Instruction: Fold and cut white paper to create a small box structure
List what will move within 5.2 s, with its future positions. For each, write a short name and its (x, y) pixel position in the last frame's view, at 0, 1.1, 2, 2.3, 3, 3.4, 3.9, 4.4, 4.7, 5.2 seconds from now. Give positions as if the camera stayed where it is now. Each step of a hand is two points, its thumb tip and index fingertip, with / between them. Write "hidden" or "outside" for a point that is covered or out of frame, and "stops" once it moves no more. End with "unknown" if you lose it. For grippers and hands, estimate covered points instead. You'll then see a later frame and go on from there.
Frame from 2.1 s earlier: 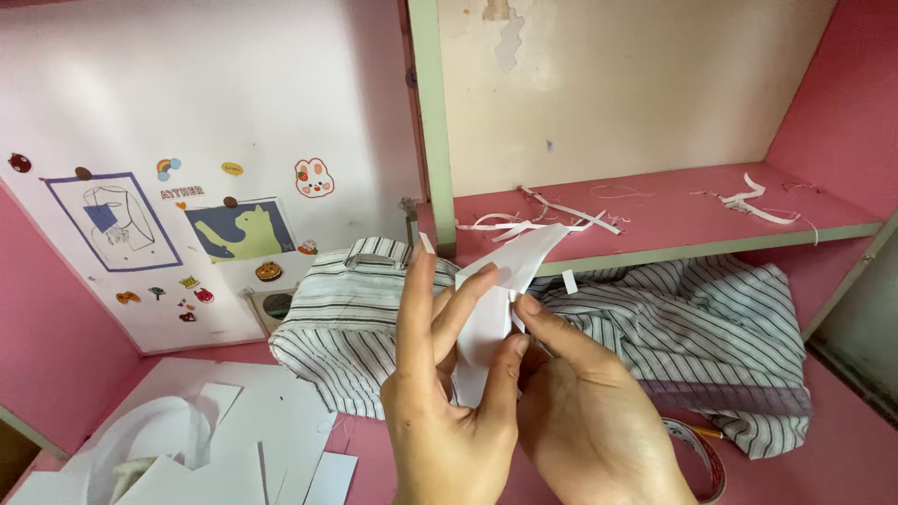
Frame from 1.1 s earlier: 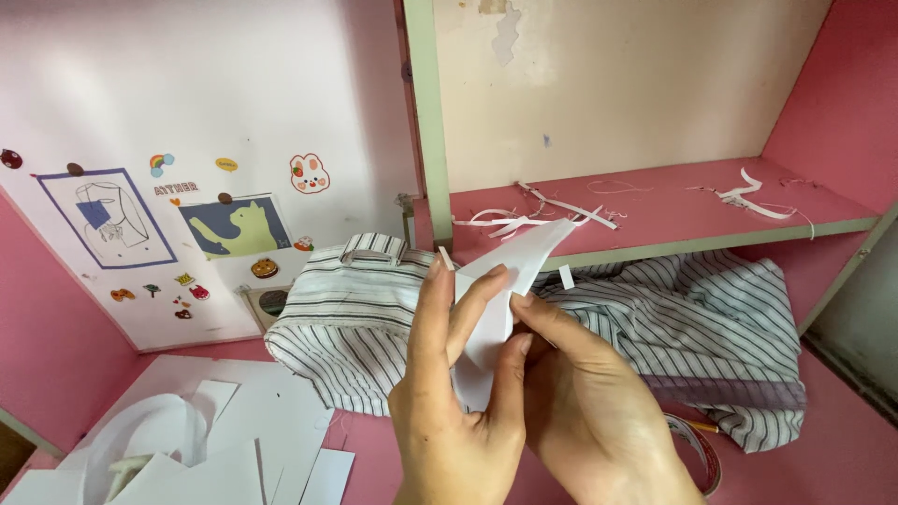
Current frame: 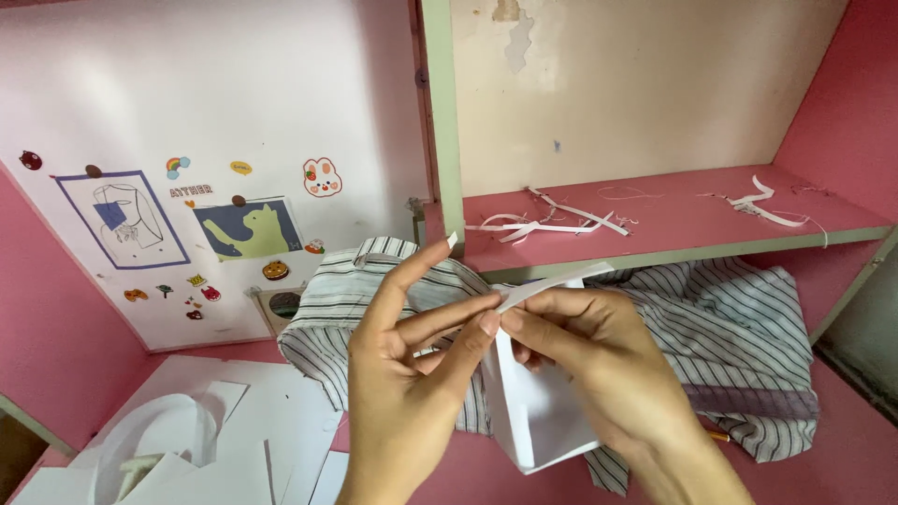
white folded paper box: (540, 379) (565, 318) (653, 326) (617, 347) (549, 416) (527, 427) (516, 399) (546, 400) (546, 372) (503, 351)
small piece of white tape: (452, 240) (444, 266) (538, 197) (567, 176) (518, 250) (484, 249) (475, 229) (472, 235) (467, 237) (440, 220)
left hand: (495, 321)/(451, 246) (486, 326)/(444, 275) (494, 183)/(523, 150) (578, 228)/(565, 188) (504, 339)/(521, 263) (475, 336)/(483, 251) (489, 373)/(472, 237) (498, 371)/(473, 244) (499, 369)/(466, 241) (490, 429)/(440, 224)
right hand: (503, 321)/(505, 334) (511, 332)/(506, 313) (628, 292)/(622, 275) (579, 314)/(570, 299) (497, 383)/(517, 379) (475, 380)/(493, 382) (482, 407)/(522, 407) (519, 375)/(533, 371) (517, 356)/(523, 356) (511, 417)/(479, 398)

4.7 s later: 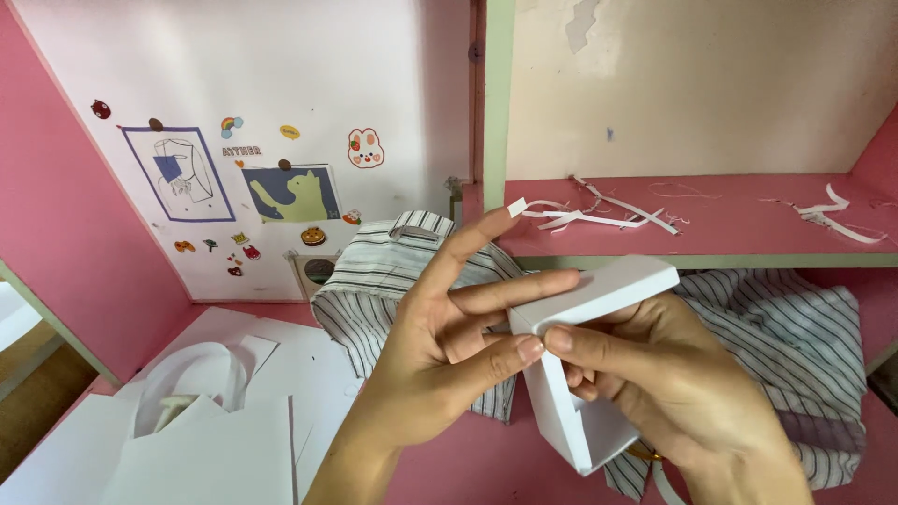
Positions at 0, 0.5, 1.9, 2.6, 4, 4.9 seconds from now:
white folded paper box: (582, 358) (541, 328) (542, 263) (572, 383) (541, 405) (487, 274)
small piece of white tape: (516, 208) (493, 185) hidden hidden (465, 259) (557, 311)
left hand: (536, 346)/(514, 214) (526, 400)/(488, 193) (597, 420)/(488, 305) (530, 301)/(527, 266) (508, 311)/(464, 269) (555, 318)/(557, 315)
right hand: (552, 340)/(557, 341) (542, 397)/(509, 376) (588, 277)/(587, 215) (580, 315)/(554, 222) (537, 330)/(526, 294) (538, 362)/(541, 272)

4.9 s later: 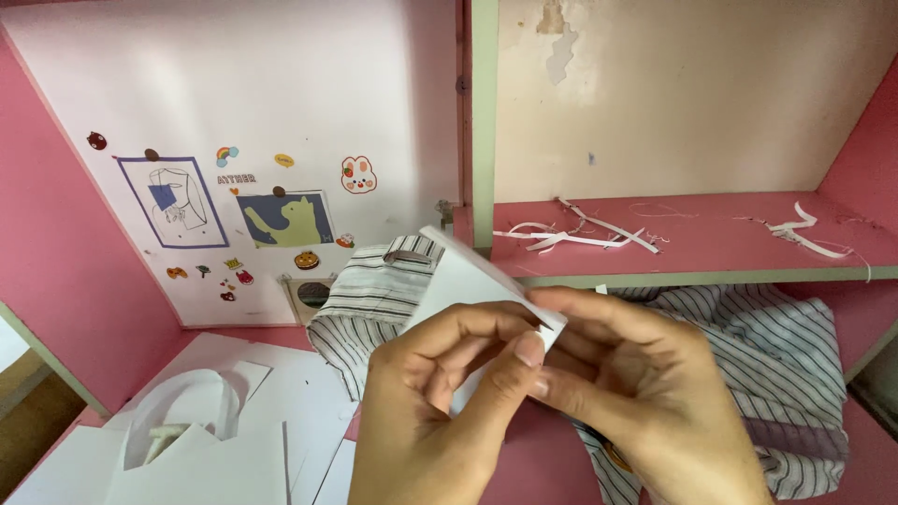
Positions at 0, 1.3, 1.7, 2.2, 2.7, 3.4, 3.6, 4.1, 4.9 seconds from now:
white folded paper box: (477, 302) (471, 299) (469, 300) (475, 294) (469, 292) (439, 293) (440, 299) (431, 303) (403, 325)
small piece of white tape: (543, 337) (531, 324) (526, 326) (522, 332) (521, 350) (510, 352) (512, 361) (532, 363) (523, 351)
left hand: (541, 344)/(543, 340) (518, 338)/(525, 336) (509, 347)/(519, 335) (514, 344)/(517, 331) (514, 365)/(519, 336) (524, 378)/(515, 357) (544, 400)/(516, 369) (546, 397)/(525, 348) (504, 370)/(505, 360)
right hand: (528, 385)/(528, 298) (520, 369)/(539, 290) (516, 370)/(538, 294) (508, 374)/(547, 297) (506, 383)/(543, 301) (507, 396)/(519, 308) (509, 414)/(521, 311) (520, 408)/(531, 310) (517, 391)/(511, 303)

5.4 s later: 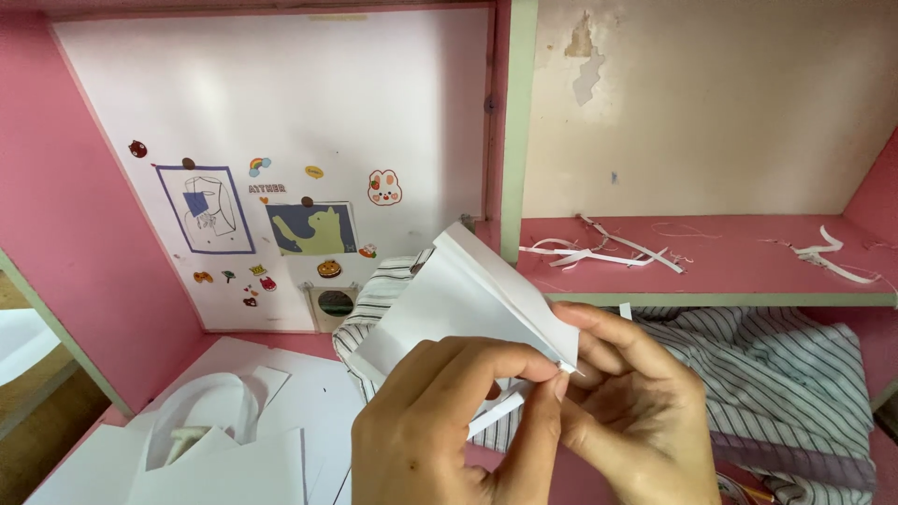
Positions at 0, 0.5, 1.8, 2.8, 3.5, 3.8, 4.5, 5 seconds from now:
white folded paper box: (466, 311) (475, 308) (485, 296) (491, 299) outside (854, 297) (657, 402) (604, 411)
left hand: (543, 377)/(549, 378) (558, 361)/(569, 375) (508, 366)/(546, 313) (536, 365)/(567, 324) (629, 245)/(638, 214) (600, 219)/(599, 201) (638, 334)/(640, 294) (564, 332)/(603, 319)
right hand: (539, 411)/(556, 315) (553, 409)/(574, 312) (549, 376)/(567, 293) (552, 380)/(571, 300) outside outside (686, 360)/(652, 289) (629, 365)/(589, 305)

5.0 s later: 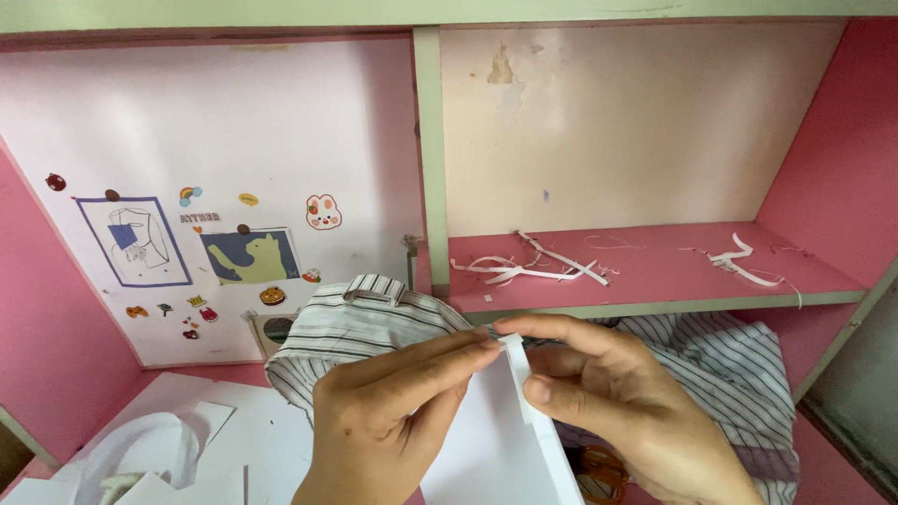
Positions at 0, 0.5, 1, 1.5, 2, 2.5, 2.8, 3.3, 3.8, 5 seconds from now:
white folded paper box: (498, 435) (499, 443) (495, 434) (455, 382) (452, 392) (469, 377) (532, 398) (512, 460) (462, 425) (380, 432)
orange-handled scissors: (599, 474) (599, 474) (599, 474) (599, 474) (599, 474) hidden hidden hidden (583, 486) (503, 325)
left hand: (461, 358)/(490, 345) (458, 365)/(494, 359) (479, 383)/(497, 357) (519, 381)/(531, 365) (507, 372)/(515, 380) (567, 464)/(533, 388) (485, 408)/(417, 259) (537, 475)/(514, 308) (446, 414)/(473, 308) (367, 403)/(416, 280)
right hand: (524, 387)/(493, 328) (525, 356)/(497, 344) (529, 350)/(506, 337) (519, 353)/(512, 332) (510, 374)/(507, 341) (554, 308)/(525, 290) (534, 319)/(510, 269) (582, 361)/(584, 296) outside/(599, 471) (472, 362)/(486, 332)

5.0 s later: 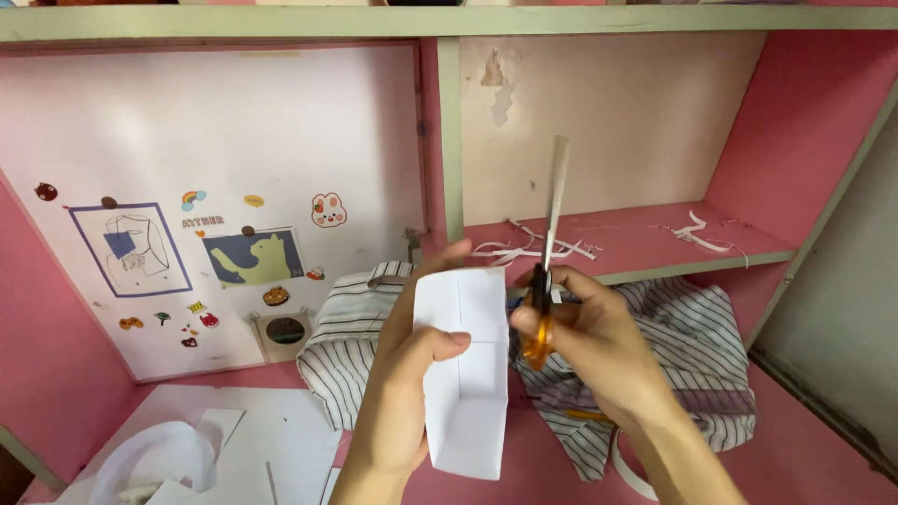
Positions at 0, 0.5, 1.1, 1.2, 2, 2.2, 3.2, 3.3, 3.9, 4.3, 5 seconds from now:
white folded paper box: (463, 368) (500, 374) (509, 364) (512, 360) (540, 367) (550, 370) (393, 397) (406, 394) (424, 381) (426, 381) (442, 386)
orange-handled scissors: (542, 281) (562, 296) (578, 289) (603, 282) (587, 286) (600, 272) (495, 347) (493, 341) (486, 336) stops
left hand: (455, 342)/(473, 246) (497, 351)/(514, 264) (504, 331)/(510, 260) (507, 323)/(505, 256) (537, 328)/(526, 262) (494, 312)/(506, 259) (289, 289)/(356, 270) (297, 290)/(364, 274) (294, 293)/(362, 278) (291, 295)/(364, 279) (307, 295)/(388, 283)
right hand: (512, 317)/(519, 292) (515, 325)/(533, 307) (531, 319)/(547, 300) (546, 311)/(570, 292) (536, 323)/(556, 301) (529, 340)/(546, 312) (532, 368)/(509, 320) (526, 362)/(509, 315) (517, 350)/(501, 310) (515, 347)/(501, 311) (516, 343)/(503, 307)

